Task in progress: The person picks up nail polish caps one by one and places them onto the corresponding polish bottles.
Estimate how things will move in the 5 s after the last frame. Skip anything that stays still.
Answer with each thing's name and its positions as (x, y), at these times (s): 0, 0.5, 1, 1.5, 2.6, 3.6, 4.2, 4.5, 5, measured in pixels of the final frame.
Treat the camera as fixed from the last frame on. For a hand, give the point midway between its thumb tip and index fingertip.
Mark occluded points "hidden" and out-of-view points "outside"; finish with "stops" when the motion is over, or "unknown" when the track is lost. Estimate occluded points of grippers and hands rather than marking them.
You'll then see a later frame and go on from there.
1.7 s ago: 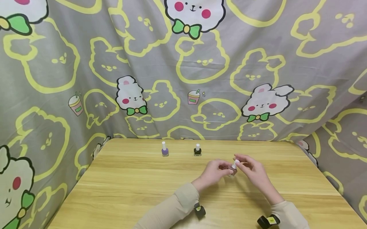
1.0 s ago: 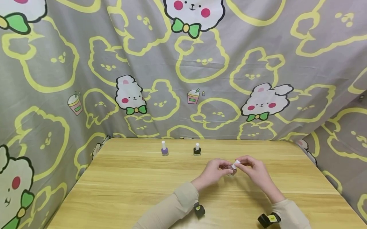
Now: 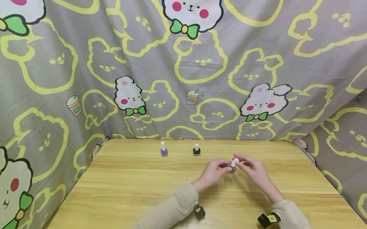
mauve nail polish bottle: (232, 169) (232, 170) (233, 170) (232, 169) (230, 164) (222, 152) stops
white nail polish cap: (235, 162) (235, 163) (236, 165) (236, 165) (234, 159) (224, 147) stops
left hand: (233, 167) (234, 168) (235, 170) (235, 171) (232, 165) (223, 152) stops
right hand: (236, 160) (237, 163) (238, 164) (238, 165) (241, 158) (253, 155) (257, 159) (259, 162) (259, 166)

